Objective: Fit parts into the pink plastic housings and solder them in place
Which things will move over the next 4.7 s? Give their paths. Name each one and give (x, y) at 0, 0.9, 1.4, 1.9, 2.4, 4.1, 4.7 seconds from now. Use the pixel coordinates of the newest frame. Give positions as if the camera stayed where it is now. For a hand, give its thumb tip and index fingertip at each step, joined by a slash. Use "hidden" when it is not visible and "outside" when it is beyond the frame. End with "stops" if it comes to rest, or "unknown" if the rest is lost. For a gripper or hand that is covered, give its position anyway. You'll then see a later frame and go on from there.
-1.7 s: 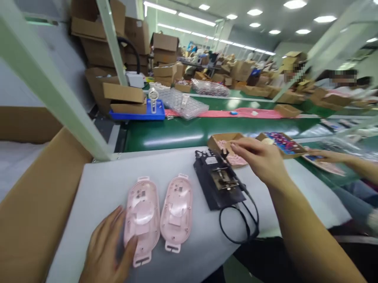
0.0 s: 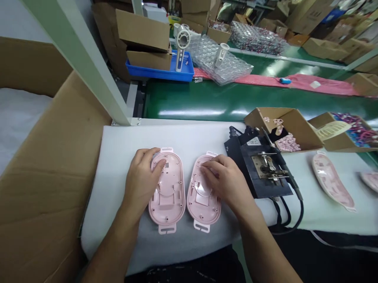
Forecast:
pink plastic housing: (167, 190) (166, 189) (166, 189) (164, 193) (165, 198) (174, 203) (173, 202)
black soldering iron: (282, 163) (282, 163) (282, 163) (282, 163) (282, 163) (296, 200) (267, 197)
left hand: (162, 159)/(160, 150) (165, 166)/(167, 163) (166, 165)/(168, 161) (166, 165)/(157, 158) (170, 170)/(161, 156) (195, 184)/(198, 176) (195, 185)/(200, 173)
right hand: (204, 168)/(202, 168) (214, 168)/(210, 167) (214, 168)/(210, 167) (211, 166)/(213, 150) (209, 167)/(208, 152) (271, 198)/(264, 180) (240, 185)/(239, 184)

